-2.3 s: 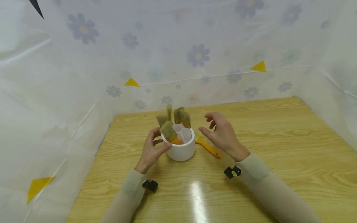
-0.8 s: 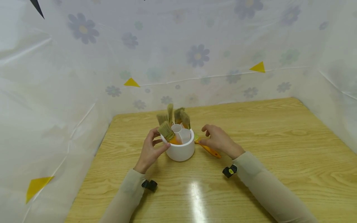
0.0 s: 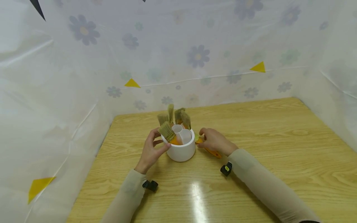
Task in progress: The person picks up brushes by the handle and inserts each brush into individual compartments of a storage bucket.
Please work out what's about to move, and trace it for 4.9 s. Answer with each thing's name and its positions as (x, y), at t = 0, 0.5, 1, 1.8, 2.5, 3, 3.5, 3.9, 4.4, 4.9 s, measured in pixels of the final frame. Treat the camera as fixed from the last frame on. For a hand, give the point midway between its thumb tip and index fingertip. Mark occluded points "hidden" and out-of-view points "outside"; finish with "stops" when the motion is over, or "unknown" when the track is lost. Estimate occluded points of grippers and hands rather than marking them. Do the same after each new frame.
paintbrush with orange handle: (202, 142) (202, 141) (202, 141) (203, 140) (204, 139) (204, 139) (205, 138) (206, 137) (208, 132) (209, 130)
right hand: (200, 140) (200, 140) (202, 141) (201, 139) (202, 139) (202, 139) (204, 137) (204, 135) (205, 130) (206, 128)

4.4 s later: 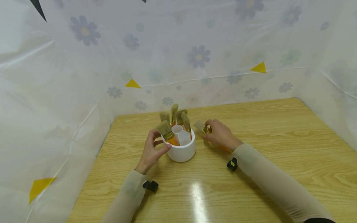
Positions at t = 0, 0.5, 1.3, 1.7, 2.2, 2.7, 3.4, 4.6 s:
paintbrush with orange handle: (208, 133) (209, 131) (213, 127) (214, 128) (214, 127) (214, 126) (212, 128) (202, 131)
right hand: (205, 130) (206, 129) (210, 124) (211, 124) (210, 123) (210, 122) (208, 123) (199, 127)

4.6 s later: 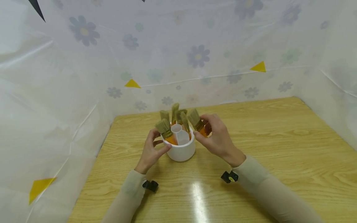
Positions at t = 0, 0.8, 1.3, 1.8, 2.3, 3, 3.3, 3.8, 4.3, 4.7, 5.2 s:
paintbrush with orange handle: (202, 131) (193, 131) (188, 126) (185, 124) (182, 126) (181, 130) (182, 131) (183, 133) (183, 135) stops
right hand: (199, 126) (191, 127) (187, 122) (183, 120) (180, 121) (179, 125) (180, 127) (181, 129) (180, 132) (182, 133) (181, 135)

